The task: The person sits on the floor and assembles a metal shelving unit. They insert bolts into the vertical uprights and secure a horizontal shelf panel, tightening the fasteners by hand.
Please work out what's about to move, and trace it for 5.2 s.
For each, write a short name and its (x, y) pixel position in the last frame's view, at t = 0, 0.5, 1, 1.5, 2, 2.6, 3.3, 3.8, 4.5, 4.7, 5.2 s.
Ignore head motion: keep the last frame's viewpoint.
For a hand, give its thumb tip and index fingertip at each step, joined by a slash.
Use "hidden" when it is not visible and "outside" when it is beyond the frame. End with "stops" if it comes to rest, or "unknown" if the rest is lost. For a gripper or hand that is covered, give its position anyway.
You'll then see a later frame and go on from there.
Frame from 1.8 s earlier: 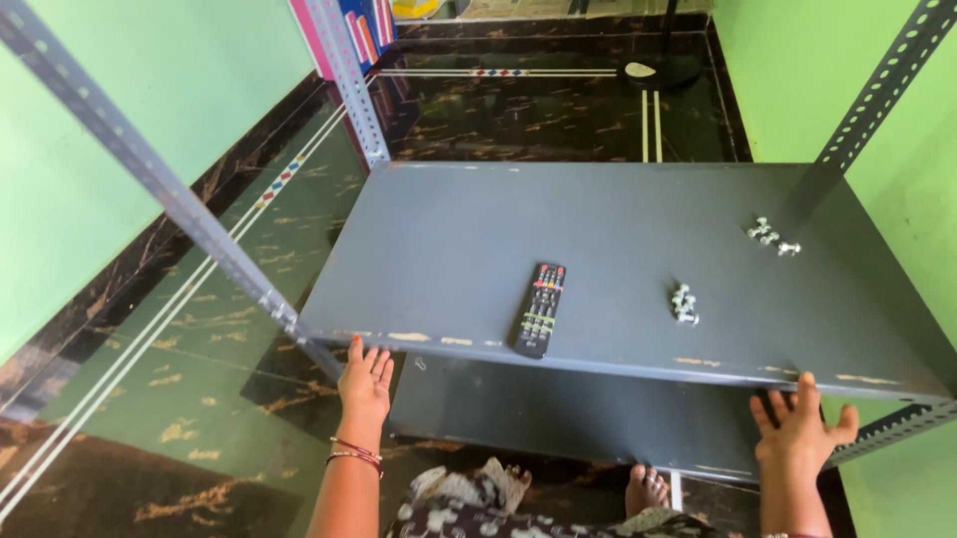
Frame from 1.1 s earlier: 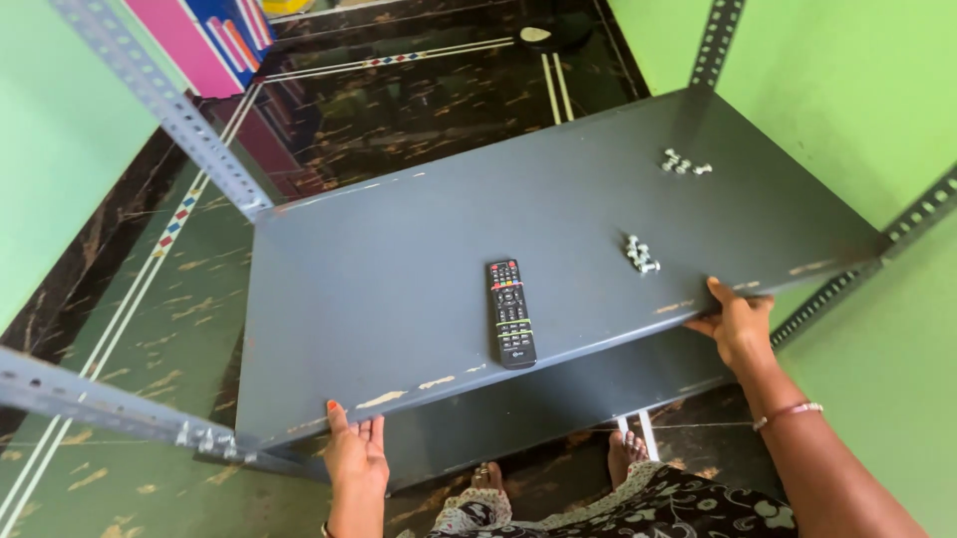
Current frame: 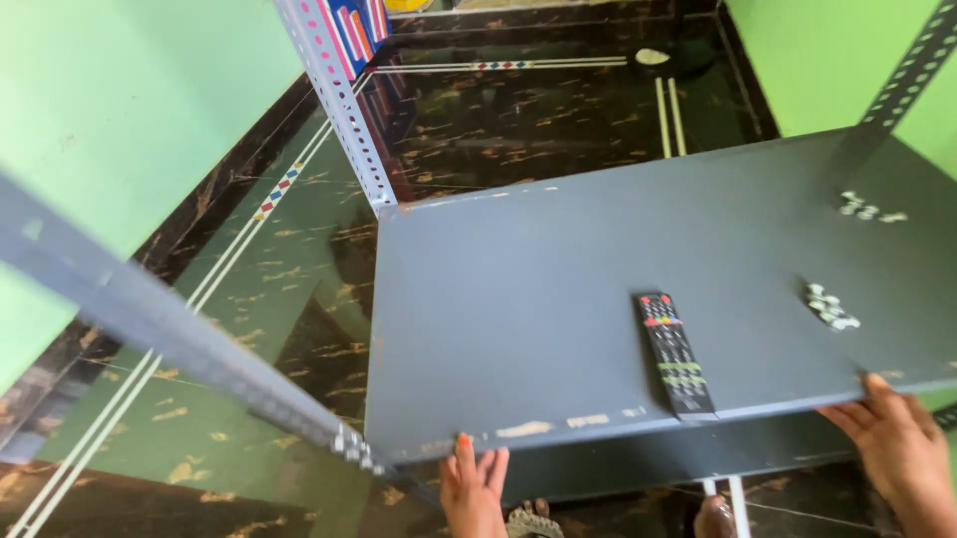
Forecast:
grey metal shelving unit: (665, 291) (678, 275) (652, 277) stops
small silver bolt: hidden hidden (402, 402) (402, 402) (397, 425) (401, 416) (396, 423) (395, 425) stops
left hand: (459, 453)/(458, 442) (477, 398)/(484, 390) (368, 455)/(351, 445) (393, 420)/(366, 429) (391, 430)/(371, 431) (391, 427)/(377, 424) (387, 435)/(371, 430) stops
right hand: (882, 382)/(862, 385) (838, 369)/(850, 361) (789, 389)/(792, 393) (522, 421)/(519, 412) (396, 413)/(380, 409) (403, 404)/(392, 405) (400, 411)/(385, 411) (397, 420)/(378, 414) (389, 421)/(375, 418) (382, 419)/(371, 419) (390, 419)/(378, 420)

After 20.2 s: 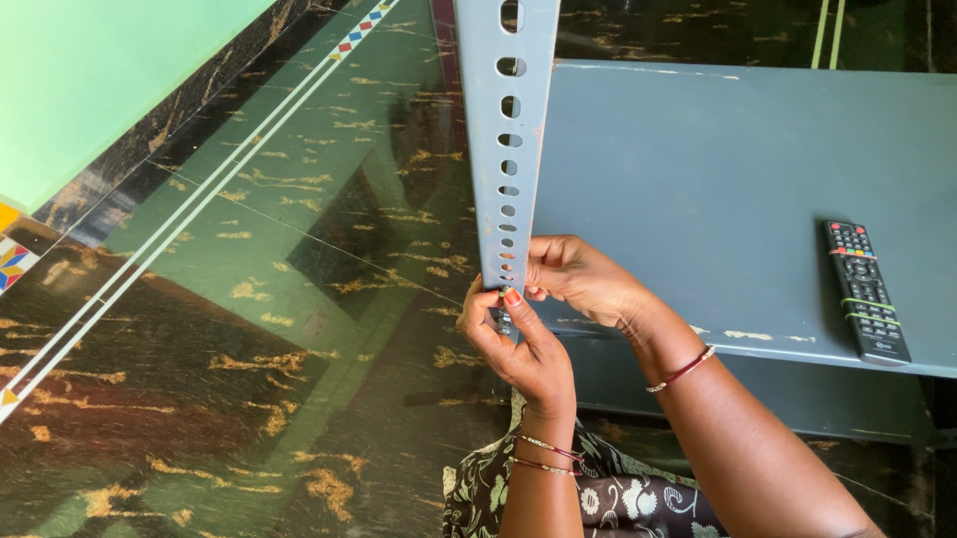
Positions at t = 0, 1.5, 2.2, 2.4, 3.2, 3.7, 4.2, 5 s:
right hand: (515, 270)/(497, 275) (515, 270)/(498, 273) (516, 270)/(499, 272) (520, 268)/(499, 268) (523, 274)/(501, 271) (524, 273)/(501, 257) stops

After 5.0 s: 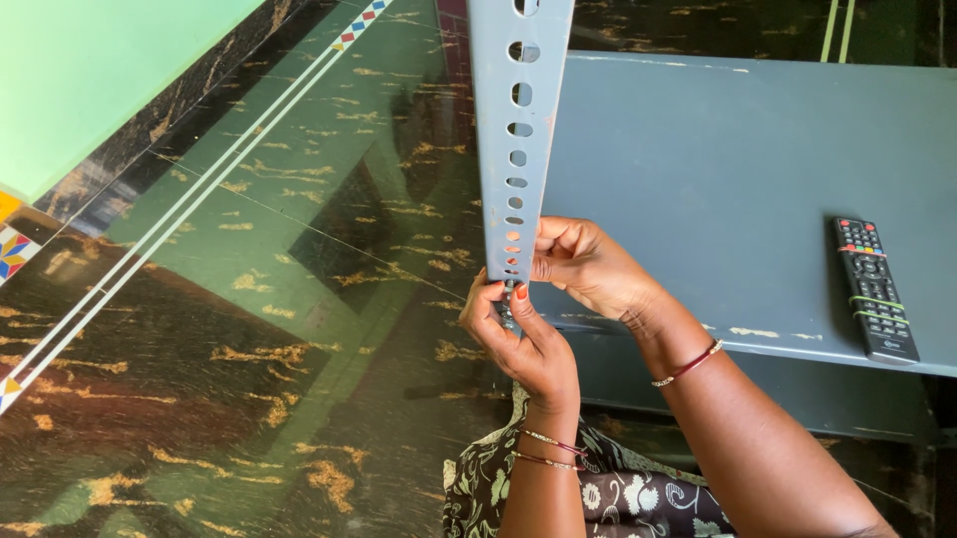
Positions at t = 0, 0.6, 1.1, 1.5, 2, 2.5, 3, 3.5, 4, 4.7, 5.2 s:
small silver bolt: (510, 284) (508, 281) (510, 282) (510, 283) (506, 287) (498, 306) (710, 326) (704, 317) (742, 346) (763, 365) (750, 360)
small silver nut: hidden hidden hidden hidden hidden (587, 266) (736, 356) (755, 354) (753, 361) stops
left hand: (519, 289)/(499, 281) (517, 285)/(499, 279) (518, 288)/(500, 280) (517, 290)/(500, 281) (513, 292)/(496, 284) (498, 318)/(483, 310) (693, 329)/(696, 315) (702, 328)/(704, 312) (736, 350)/(737, 338) (754, 363)/(758, 351) (747, 362)/(751, 343)
right hand: (520, 267)/(501, 252) (518, 266)/(501, 266) (520, 267)/(501, 261) (527, 269)/(498, 251) (528, 255)/(510, 230) (605, 262)/(593, 250) (764, 354)/(751, 341) (769, 365)/(762, 345) (758, 374)/(762, 348) (764, 378)/(765, 361) (758, 377)/(757, 356)

